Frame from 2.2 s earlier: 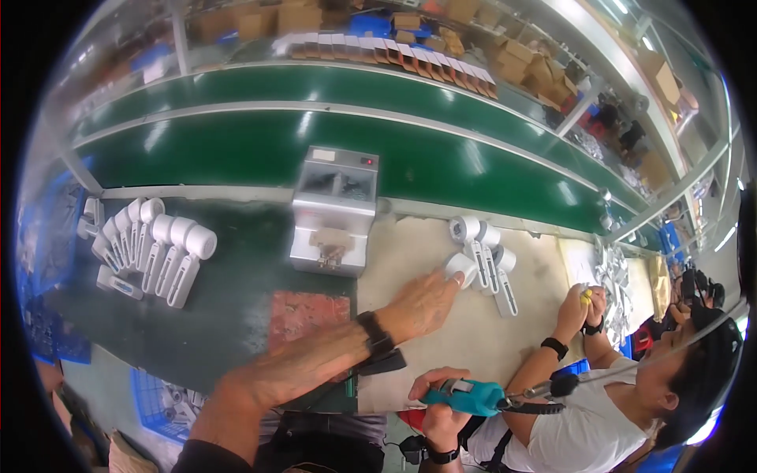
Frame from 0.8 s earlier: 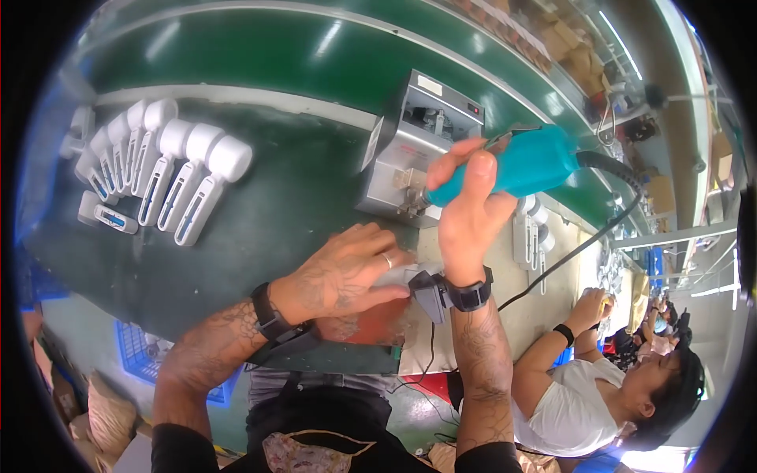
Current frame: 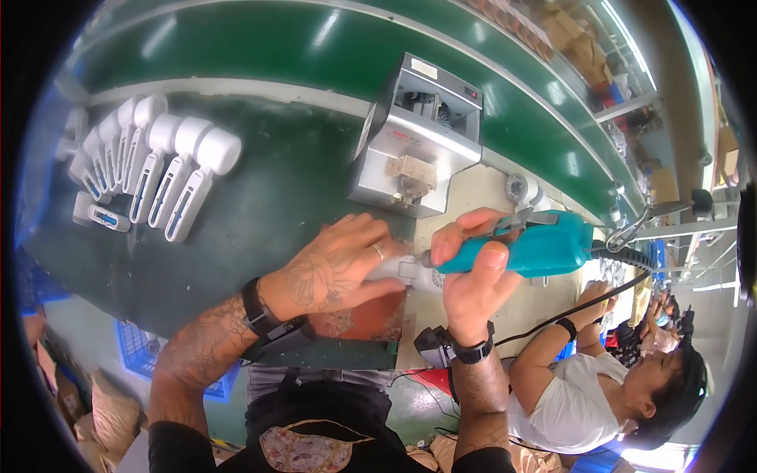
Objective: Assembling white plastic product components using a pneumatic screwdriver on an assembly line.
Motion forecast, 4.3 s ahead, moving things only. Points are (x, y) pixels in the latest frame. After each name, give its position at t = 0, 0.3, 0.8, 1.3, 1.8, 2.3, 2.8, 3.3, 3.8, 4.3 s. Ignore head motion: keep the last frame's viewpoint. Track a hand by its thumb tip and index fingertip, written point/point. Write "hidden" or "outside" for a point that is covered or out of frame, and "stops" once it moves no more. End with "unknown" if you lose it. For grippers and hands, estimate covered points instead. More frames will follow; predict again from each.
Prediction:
teal power screwdriver: (520, 247) (515, 240) (532, 191) (530, 224) (519, 280) (482, 281) (545, 347) (500, 350) (507, 364) (514, 346)
white handheld fan: (406, 271) (406, 269) (408, 270) (406, 267) (405, 266) (389, 268) (308, 259) (233, 190) stops
white handheld fan: (519, 199) (519, 199) (519, 199) (519, 199) (519, 199) (519, 199) (519, 199) (519, 199) (509, 207) (423, 284)
left hand: (395, 286)/(401, 253) (397, 286)/(402, 255) (395, 284)/(398, 253) (393, 278)/(402, 252) (389, 276)/(403, 253) (386, 283)/(408, 253) (286, 280)/(287, 258) (493, 258)/(503, 229) (511, 234)/(518, 218) (405, 295)/(424, 270)
right hand: (498, 253)/(464, 216) (487, 240)/(461, 230) (500, 172)/(469, 156) (512, 216)/(474, 195) (497, 293)/(466, 244) (435, 280)/(436, 263) (533, 364)/(498, 313) (474, 368)/(461, 325) (486, 375)/(478, 339) (503, 366)/(475, 311)

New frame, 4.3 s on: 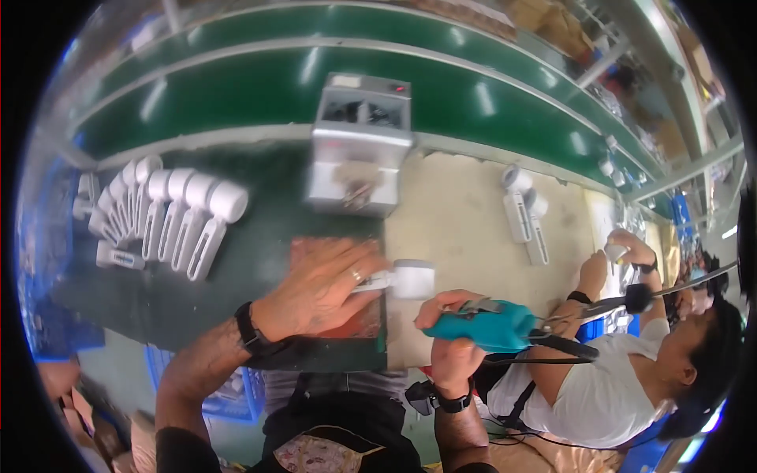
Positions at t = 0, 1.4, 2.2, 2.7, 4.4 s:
teal power screwdriver: (483, 326) (397, 133) (431, 208) (425, 206) (440, 249)
white handheld fan: (392, 280) (370, 263) stops
left hand: (371, 292)/(381, 264) (355, 282)/(359, 250) (357, 281)/(358, 251) (359, 283)/(357, 252) (351, 274)/(361, 249)
right hand: (463, 347)/(439, 297) (369, 129)/(362, 131) (397, 217)/(393, 196) (390, 213)/(385, 209) (406, 261)/(397, 241)

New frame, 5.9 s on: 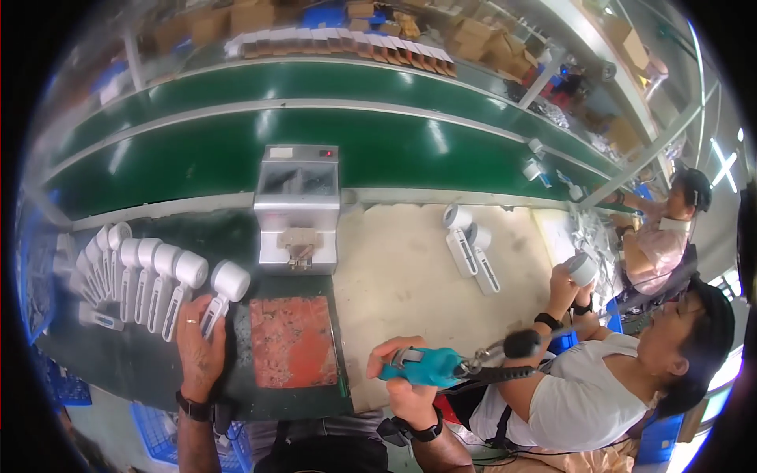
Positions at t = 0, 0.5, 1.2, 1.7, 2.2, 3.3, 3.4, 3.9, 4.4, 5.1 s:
teal power screwdriver: (423, 367) (386, 367) (396, 394) (425, 386) (434, 373) (352, 216) (328, 204) (360, 251) (370, 284) (356, 225)
white handheld fan: (221, 300) (221, 300) (197, 292) stops
white handheld fan: (580, 274) (580, 274) (580, 274) (580, 274) (410, 288) (310, 335) (302, 335) (311, 330) stops
left hand: (217, 322)/(208, 300) (216, 320)/(210, 300) (242, 321)/(227, 295) (422, 288)/(405, 272) (401, 299)/(395, 284) (322, 349)/(319, 317) (321, 347)/(317, 314) (321, 346)/(316, 313) (321, 346)/(316, 316) (319, 346)/(314, 309)
right hand: (389, 384)/(383, 347) (351, 387)/(351, 358) (365, 415)/(362, 385) (396, 407)/(394, 372) (404, 393)/(396, 360) (324, 222)/(320, 215) (296, 205)/(297, 202) (322, 254)/(323, 244) (335, 291)/(336, 275) (319, 224)/(318, 226)

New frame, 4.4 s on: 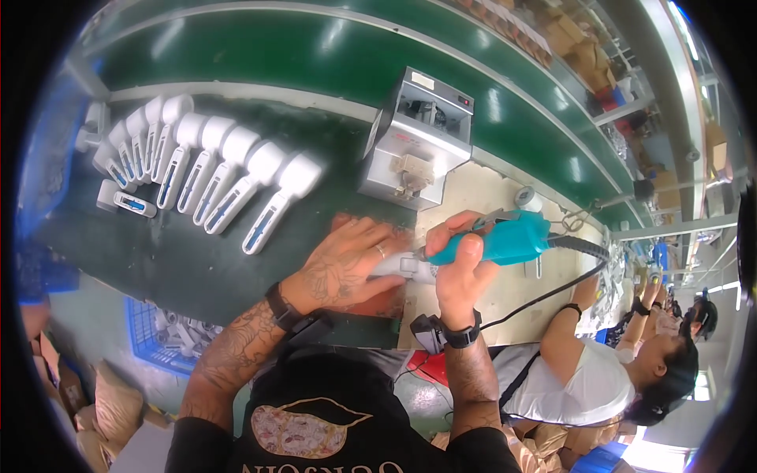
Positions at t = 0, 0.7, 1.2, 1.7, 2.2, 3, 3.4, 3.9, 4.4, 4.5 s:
teal power screwdriver: (494, 241) (503, 187) (482, 168) (502, 267) (487, 269) (530, 328) (519, 342) (504, 336) (499, 300) (501, 301)
white handheld fan: (408, 265) (407, 267) (404, 267) (408, 267) (403, 264) (314, 208) (296, 185) stops
white handheld fan: (528, 207) (528, 207) (528, 207) (528, 207) (528, 207) (528, 207) (528, 207) (523, 212) (462, 252) (435, 260)
left hand: (397, 280)/(403, 249) (396, 279)/(404, 242) (396, 277)/(404, 242) (396, 272)/(401, 248) (394, 272)/(403, 244) (298, 234)/(306, 206) (348, 216)/(353, 188) (531, 227)/(511, 213) (448, 268)/(449, 251) (418, 274)/(424, 257)
right hand: (470, 238)/(453, 219) (476, 172)/(455, 169) (457, 159)/(441, 159) (484, 269)/(462, 237) (459, 273)/(445, 256) (538, 343)/(497, 306) (513, 360)/(483, 323) (496, 352)/(470, 320) (480, 300)/(473, 283) (484, 305)/(470, 281)

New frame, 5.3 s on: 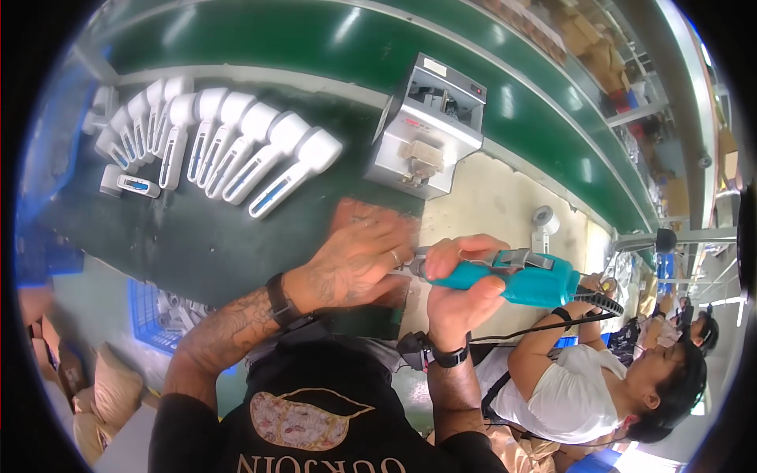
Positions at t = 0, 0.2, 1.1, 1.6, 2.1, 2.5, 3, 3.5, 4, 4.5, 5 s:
teal power screwdriver: (509, 278) (506, 275) (539, 273) (504, 144) (516, 215) (501, 226) (497, 219) (498, 147) (521, 253) (503, 258) (504, 259)
white handheld fan: (410, 263) (409, 263) (415, 261) (404, 251) (416, 251) (412, 253) (412, 253) (403, 248) (417, 251) stops
left hand: (401, 280)/(409, 257) (401, 279)/(406, 257) (407, 269)/(406, 248) (403, 268)/(408, 234) (405, 267)/(406, 237) (404, 268)/(404, 238) (404, 265)/(404, 234) (402, 259)/(407, 235) (402, 257)/(412, 232) (400, 261)/(408, 236) (405, 262)/(420, 231)
right hand: (503, 295)/(467, 240) (501, 289)/(466, 235) (536, 281)/(494, 222) (482, 130)/(461, 126) (489, 203)/(465, 186) (479, 223)/(458, 202) (474, 215)/(454, 210) (475, 133)/(456, 129) (508, 258)/(475, 221) (483, 261)/(461, 232) (469, 257)/(452, 245)

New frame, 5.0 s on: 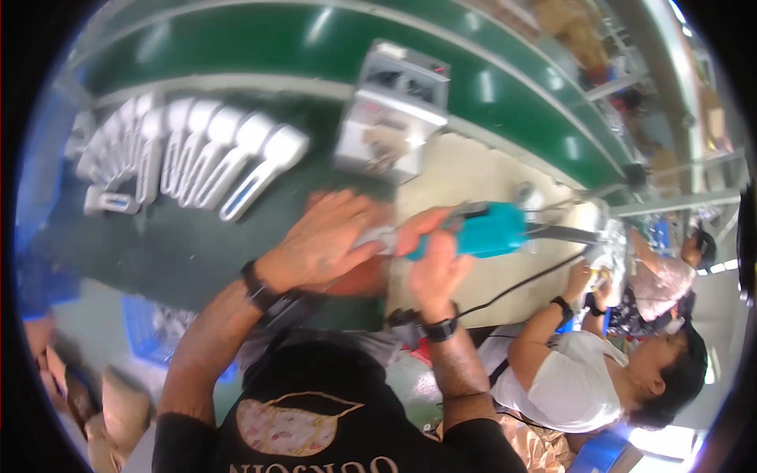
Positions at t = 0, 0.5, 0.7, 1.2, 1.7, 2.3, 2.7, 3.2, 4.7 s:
teal power screwdriver: (471, 233) (535, 299) (506, 291) (480, 288) (511, 337) (500, 292) (508, 262) (449, 114) (452, 193)
white handheld fan: (384, 239) (377, 273) (157, 190) (76, 226) (82, 225) stops
white handheld fan: (528, 206) (528, 206) (528, 206) (528, 206) (532, 207) (501, 238) (387, 252) (357, 243) (363, 241)
left hand: (373, 249)/(385, 216) (342, 279)/(344, 259) (142, 231)/(133, 218) (99, 203)/(86, 193) (529, 222)/(506, 203) (456, 237)/(457, 224) (369, 258)/(372, 236) (373, 257)/(375, 221) (374, 254)/(372, 224)
right hand: (431, 234)/(416, 225) (551, 301)/(510, 270) (526, 295)/(486, 262) (467, 307)/(443, 270) (491, 349)/(474, 309) (483, 288)/(474, 270) (495, 263)/(469, 235) (421, 106)/(408, 102) (430, 190)/(412, 186)

